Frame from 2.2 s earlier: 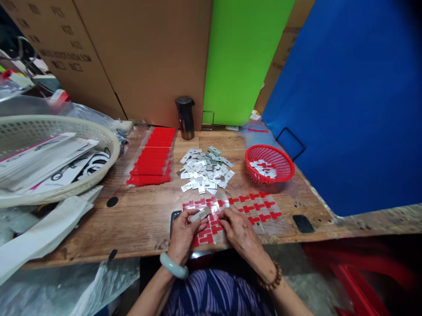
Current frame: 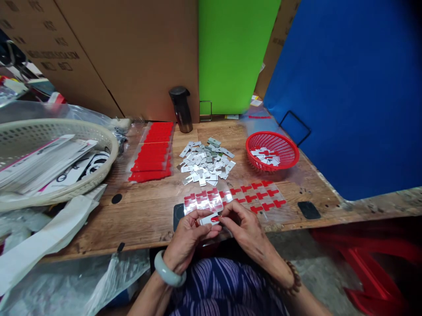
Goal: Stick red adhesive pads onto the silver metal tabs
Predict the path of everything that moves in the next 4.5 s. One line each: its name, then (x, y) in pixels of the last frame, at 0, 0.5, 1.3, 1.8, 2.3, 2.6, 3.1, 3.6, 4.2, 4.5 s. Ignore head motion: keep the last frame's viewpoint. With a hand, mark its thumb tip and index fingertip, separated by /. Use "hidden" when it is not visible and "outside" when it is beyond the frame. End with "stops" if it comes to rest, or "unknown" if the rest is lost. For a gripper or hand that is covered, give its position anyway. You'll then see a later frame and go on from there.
right hand: (223, 218)/(225, 221) (223, 217)/(224, 221) (223, 218)/(224, 221) (222, 218)/(222, 221) (221, 220)/(220, 224) (224, 217)/(222, 219) (225, 216)/(221, 218) (224, 216)/(221, 220) (225, 208)/(223, 203) (221, 211)/(218, 217)

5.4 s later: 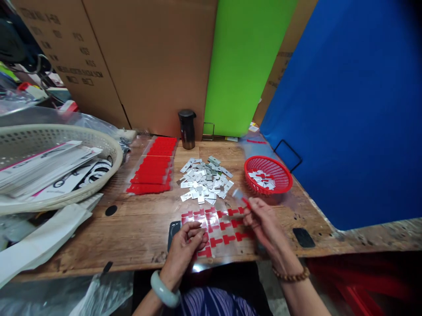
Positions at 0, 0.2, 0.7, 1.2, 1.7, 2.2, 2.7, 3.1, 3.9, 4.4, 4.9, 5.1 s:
silver metal tab: (241, 197) (257, 181) hidden hidden hidden hidden hidden hidden hidden hidden hidden hidden
silver metal tab: hidden hidden (220, 191) (232, 190) (208, 231) (209, 242) (194, 227) (192, 221) (194, 216) (194, 215) (198, 225) (200, 231)
red adhesive pad: hidden hidden hidden hidden hidden hidden (211, 214) (211, 214) (209, 215) (208, 217) (210, 227) (209, 233)
left hand: (207, 232)/(203, 226) (205, 232)/(201, 226) (205, 232)/(201, 227) (205, 231)/(201, 225) (209, 233)/(206, 229) (210, 240)/(208, 240) (198, 230)/(193, 225) (196, 222)/(191, 217) (198, 217)/(194, 214) (197, 218)/(195, 213) (200, 230)/(199, 220) (202, 238)/(202, 227)
right hand: (251, 200)/(251, 206) (264, 183)/(259, 183) (221, 191)/(223, 188) (235, 190)/(235, 187) (215, 231)/(214, 221) (217, 245)/(216, 239) (226, 212)/(221, 213) (218, 208)/(214, 210) (217, 211)/(214, 212) (216, 217)/(214, 220) (216, 225)/(219, 226) (217, 231)/(218, 232)

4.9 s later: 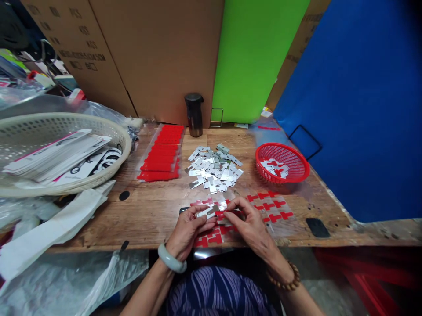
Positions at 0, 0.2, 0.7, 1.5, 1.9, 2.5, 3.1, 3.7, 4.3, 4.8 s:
silver metal tab: (207, 212) (210, 218) (213, 224) stops
red adhesive pad: (220, 214) (219, 220) (220, 225) stops
left hand: (210, 216)/(208, 207) (212, 224)/(212, 213) (217, 228)/(217, 218) (218, 228)/(218, 219) (219, 227)/(218, 218) (220, 227)/(218, 219) (221, 226)/(215, 218) (218, 229)/(215, 219) stops
right hand: (226, 212)/(228, 214) (226, 218)/(227, 219) (229, 223)/(229, 225) (230, 224)/(229, 226) (229, 224)/(228, 225) (229, 224)/(228, 226) (227, 228)/(227, 231) (230, 222)/(227, 225) stops

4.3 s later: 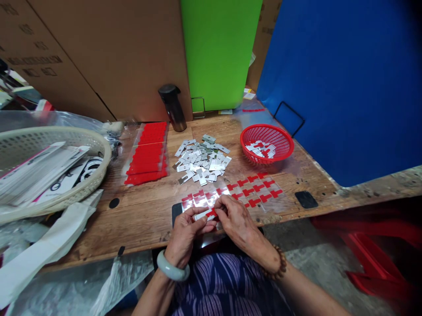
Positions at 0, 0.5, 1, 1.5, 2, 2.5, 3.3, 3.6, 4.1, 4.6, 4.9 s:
silver metal tab: (205, 214) (205, 215) (204, 216) (205, 218) (202, 220) (244, 149) hidden hidden hidden hidden hidden
silver metal tab: hidden hidden hidden hidden hidden hidden (217, 169) (218, 186) (207, 212) (206, 218) (195, 209)
left hand: (210, 217)/(207, 209) (209, 218)/(206, 210) (209, 220)/(206, 211) (211, 217)/(208, 212) (212, 215)/(207, 211) (202, 206)/(200, 202) (202, 206)/(201, 203) (197, 200)/(201, 203) (203, 209)/(200, 209) (207, 217)/(205, 213) (196, 209)/(192, 207)
right hand: (219, 209)/(217, 211) (219, 210)/(217, 210) (215, 206)/(215, 213) (212, 209)/(215, 216) (208, 219)/(213, 219) (248, 157)/(248, 156) (223, 168)/(224, 169) (225, 181)/(223, 184) (216, 215)/(209, 203) (216, 220)/(211, 216) (226, 201)/(222, 197)

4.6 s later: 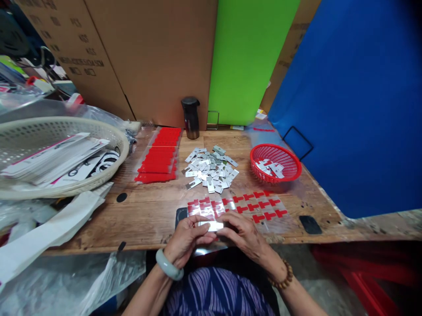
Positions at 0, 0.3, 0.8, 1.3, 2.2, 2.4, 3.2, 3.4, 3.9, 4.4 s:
silver metal tab: (211, 226) (200, 216) (200, 206) (200, 205) (200, 205) (204, 208) (211, 222) stops
left hand: (212, 226)/(209, 221) (202, 216)/(197, 213) (203, 209)/(199, 203) (204, 208)/(200, 202) (203, 208)/(198, 202) (205, 211)/(202, 205) (213, 223)/(213, 216) (214, 223)/(213, 216) (213, 222)/(213, 216) (217, 222)/(212, 216)
right hand: (220, 230)/(216, 225) (231, 212)/(227, 208) (225, 207)/(221, 208) (225, 207)/(219, 209) (225, 212)/(225, 217) (226, 214)/(229, 216) (224, 221)/(226, 224) stops

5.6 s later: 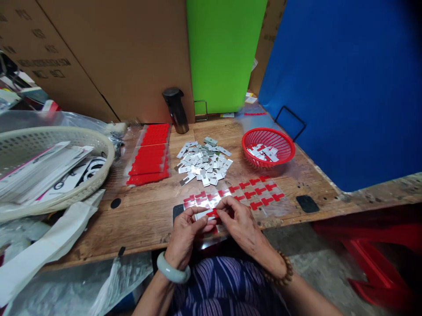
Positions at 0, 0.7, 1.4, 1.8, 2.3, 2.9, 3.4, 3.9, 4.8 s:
clear sheet of red adhesive pads: (232, 205) (232, 205) (232, 205) (232, 205) (232, 205) (242, 204) stops
silver metal tab: (206, 214) (205, 214) (204, 216) (203, 223) (245, 161) hidden hidden hidden hidden
red adhesive pad: (212, 214) (211, 214) (211, 216) (209, 223) (250, 167) hidden hidden hidden hidden
silver metal tab: hidden hidden hidden hidden hidden hidden hidden (206, 178) (203, 216)
left hand: (212, 217)/(206, 210) (211, 217)/(206, 211) (208, 220)/(203, 212) (210, 222)/(206, 216) (203, 214)/(203, 204) (226, 221)/(232, 203) (218, 218)/(223, 205) (193, 209)/(196, 203) (202, 213)/(206, 218)
right hand: (222, 211)/(219, 213) (220, 211)/(217, 214) (220, 206)/(216, 211) (210, 215)/(214, 220) (252, 169)/(251, 172) (248, 194)/(248, 182) (222, 183)/(218, 178) (210, 181)/(207, 178) (208, 210)/(206, 203)

